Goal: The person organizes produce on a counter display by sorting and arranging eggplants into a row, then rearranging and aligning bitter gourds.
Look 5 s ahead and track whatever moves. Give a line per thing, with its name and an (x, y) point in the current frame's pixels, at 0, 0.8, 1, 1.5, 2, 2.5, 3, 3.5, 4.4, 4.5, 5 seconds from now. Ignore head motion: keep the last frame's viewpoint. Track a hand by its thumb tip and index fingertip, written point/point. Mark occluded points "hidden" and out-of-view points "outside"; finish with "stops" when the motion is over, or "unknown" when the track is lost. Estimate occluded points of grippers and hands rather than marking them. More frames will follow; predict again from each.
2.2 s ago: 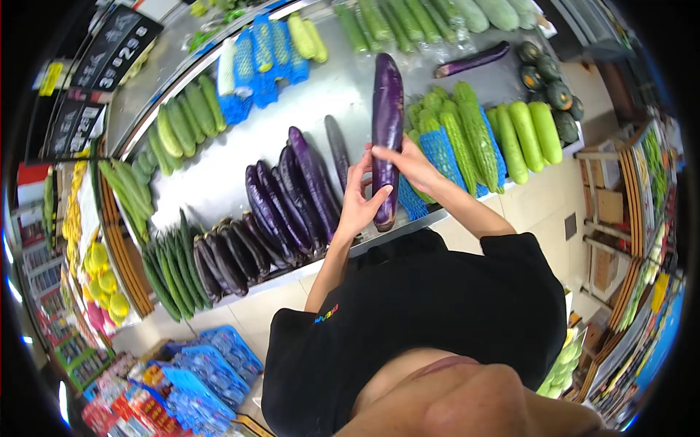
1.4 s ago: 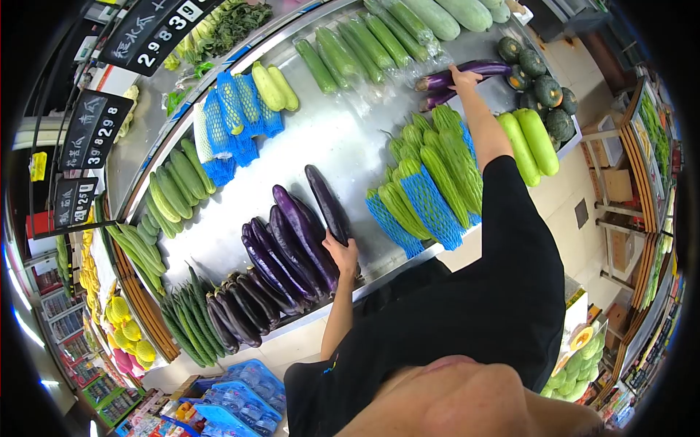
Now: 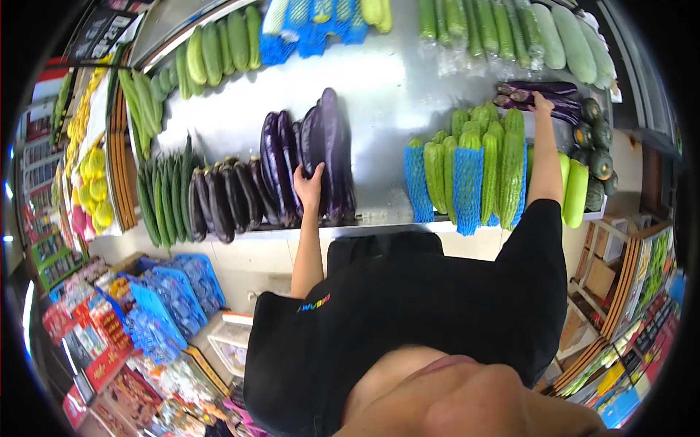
dark long eggplant: (313, 142) (507, 136) (560, 113) (547, 92) hidden hidden hidden hidden hidden hidden hidden
bright purple eggplant: (334, 142) (334, 142) (334, 142) (336, 152) (413, 130) (555, 133) (549, 85) (551, 83) hidden hidden hidden
curved dark eggplant: hidden hidden (351, 161) (351, 161) (351, 161) (351, 161) (351, 161) (351, 160) (549, 99) (547, 93) hidden
left hand: (321, 164)/(298, 164) (353, 145)/(334, 124) (340, 174)/(314, 157) (343, 182)/(325, 168) (414, 184)/(393, 148) (344, 169)/(332, 157) (354, 184)/(335, 162) (360, 174)/(352, 162) (329, 187)/(298, 172) (332, 187)/(299, 176) (335, 191)/(316, 178)
right hand: (531, 89)/(542, 100) (508, 138)/(510, 130) (560, 104)/(565, 110) (546, 78)/(567, 86) (458, 132)/(472, 109) (548, 122)/(554, 127) (553, 88)/(574, 105) (542, 85)/(564, 101) (558, 86)/(584, 108) (558, 80)/(583, 100) (547, 78)/(565, 82)

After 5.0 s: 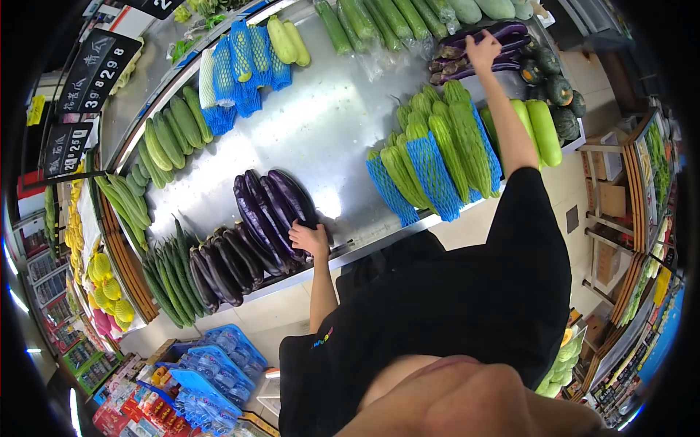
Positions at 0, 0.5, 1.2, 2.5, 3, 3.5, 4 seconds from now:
dark glossy eggplant: (299, 203) (335, 160) (504, 74) hidden hidden hidden hidden
long purple eggplant: (280, 208) (280, 208) (279, 211) (504, 61) (491, 60) hidden hidden
long purple eggplant: hidden hidden hidden (287, 209) (285, 210) (330, 191) (506, 77)
left hand: (317, 227)/(296, 221) (339, 212)/(326, 190) (273, 228)/(250, 229) (304, 222)/(275, 216) (305, 232)/(288, 232) (349, 216)/(345, 202) (274, 223)/(254, 237)
right hand: (465, 36)/(484, 30) (329, 191)/(329, 175) (495, 62)/(521, 82) (487, 54)/(505, 64) (484, 57)/(507, 59) (336, 198)/(337, 170) (500, 67)/(519, 71)

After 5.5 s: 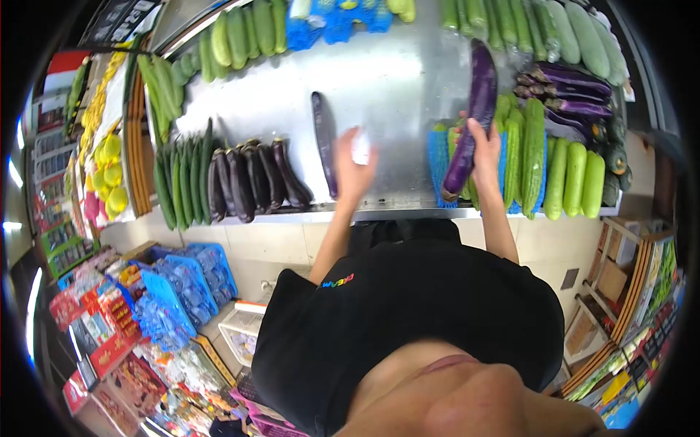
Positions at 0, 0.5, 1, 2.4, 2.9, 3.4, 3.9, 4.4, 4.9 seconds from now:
long purple eggplant: (476, 118) (600, 112) (599, 112) hidden hidden hidden hidden hidden hidden
dark long eggplant: (325, 144) (329, 140) (366, 117) (575, 101) hidden hidden hidden hidden hidden
bitter gourd in blue net: (495, 166) (495, 166) (495, 166) (495, 166) (495, 166) (491, 155) (469, 163) (308, 159) (297, 165)
left hand: (372, 148)/(357, 130) (339, 157)/(322, 158) (370, 144)/(355, 140) (420, 180)/(417, 168) (433, 197)/(432, 184) (369, 208)/(367, 193) (335, 218)/(334, 205) (297, 196)/(292, 187) (308, 172)/(282, 156)
right hand: (469, 120)/(471, 113) (595, 97)/(617, 121) (574, 91)/(594, 105) (573, 89)/(591, 96) (492, 179)/(516, 165) (477, 174)/(505, 157) (453, 174)/(484, 163) (301, 171)/(319, 146) (331, 175)/(334, 160)

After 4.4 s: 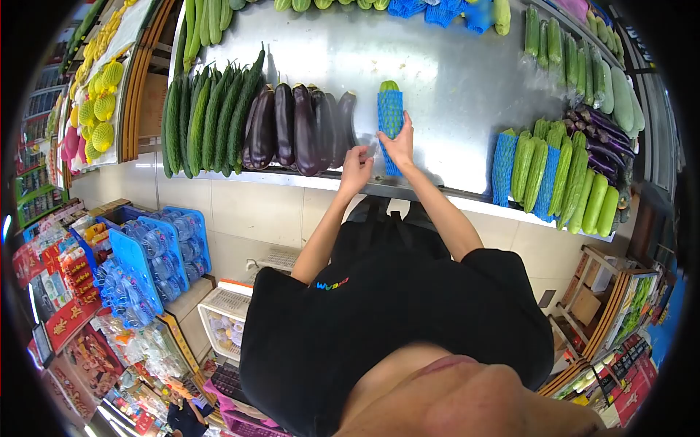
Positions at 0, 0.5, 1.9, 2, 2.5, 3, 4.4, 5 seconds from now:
bitter gourd in blue net: (390, 122) (375, 126) stops
plump green bitter gourd: (536, 173) (536, 173) (536, 173) (536, 173) (527, 161) (485, 138) (409, 137) (409, 137)
bitter gourd in blue net: (503, 167) (503, 167) (503, 167) (503, 167) (503, 167) (503, 167) (429, 132) (430, 142)
left hand: (371, 159)/(366, 148) (387, 136)/(364, 110) (382, 132)/(362, 110) (387, 132)/(364, 111) (395, 141)/(375, 113) stops
right hand: (379, 133)/(407, 113) (418, 145)/(426, 131) (387, 127)/(404, 113) (389, 131)/(402, 116) (517, 169)/(538, 166) (478, 152)/(500, 139) (424, 149)/(446, 143) (575, 178)/(590, 187)

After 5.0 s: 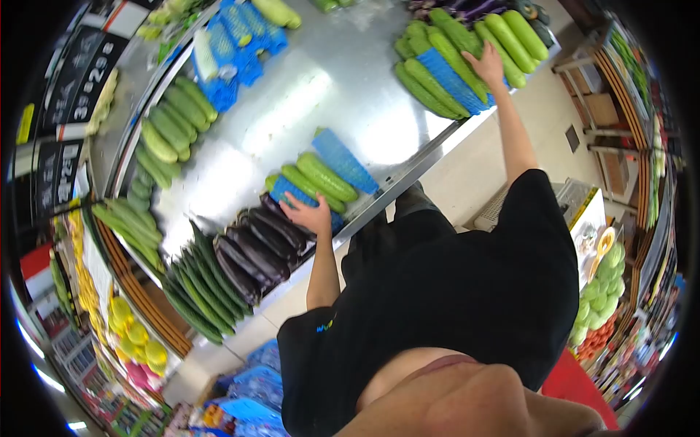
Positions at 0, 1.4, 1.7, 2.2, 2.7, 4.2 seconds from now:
large green bitter gourd: (466, 44) (356, 142) stops
green bitter gourd: hidden (448, 48) (411, 72) (298, 200) (305, 190) (308, 194)
bitter gourd in blue net: (448, 76) (448, 76) (448, 76) (448, 76) (447, 71) (374, 121)
long green bitter gourd: (458, 66) (458, 66) (458, 66) (458, 66) (458, 66) (448, 47)
left hand: (317, 194)/(285, 194) (316, 194)/(284, 194) (312, 203)/(280, 203) (300, 208)/(279, 207) (320, 191)/(287, 191) (393, 136)/(373, 115)
right hand: (466, 51)/(485, 40) (451, 66)/(465, 56) (418, 86)/(428, 68) (318, 207)/(309, 188) (446, 81)/(457, 67) (461, 67)/(464, 48)

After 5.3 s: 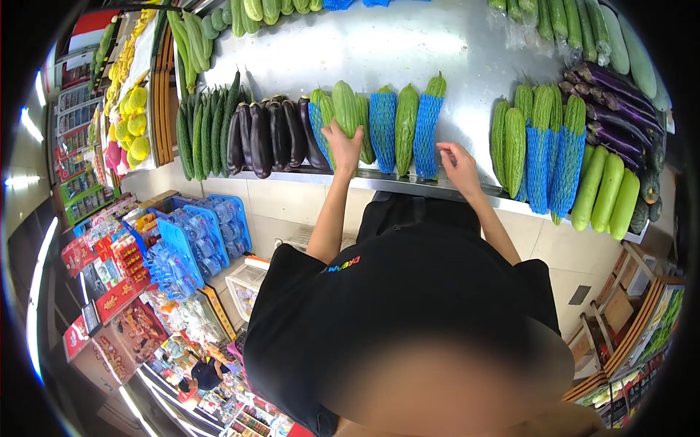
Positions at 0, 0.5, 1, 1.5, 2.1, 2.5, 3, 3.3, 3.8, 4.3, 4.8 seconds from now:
large bitter gourd in blue net: (569, 158) (569, 158) (570, 153) (515, 137) (462, 117) (454, 113) (459, 117) stops
bitter gourd in blue net: (539, 153) (539, 153) (539, 153) (539, 153) (539, 153) (539, 153) (539, 153) (541, 145) (470, 121) (439, 117) (455, 121)
left hand: (360, 129)/(335, 118) (355, 123)/(333, 112) (365, 115)/(344, 103) (488, 153)/(481, 133) (467, 124)/(460, 116) (439, 134)/(436, 112) (465, 155)/(472, 132) (466, 154)/(470, 135) (446, 131)/(449, 128) (452, 132)/(425, 103) (462, 142)/(453, 114)
right hand: (443, 154)/(440, 145) (531, 166)/(542, 158) (561, 164)/(584, 166) (503, 156)/(521, 145) (450, 143)/(477, 120) (441, 140)/(471, 122) (537, 172)/(555, 165) (531, 173)/(552, 161) (459, 155)/(478, 137) (496, 162)/(505, 151) (546, 165)/(567, 160)

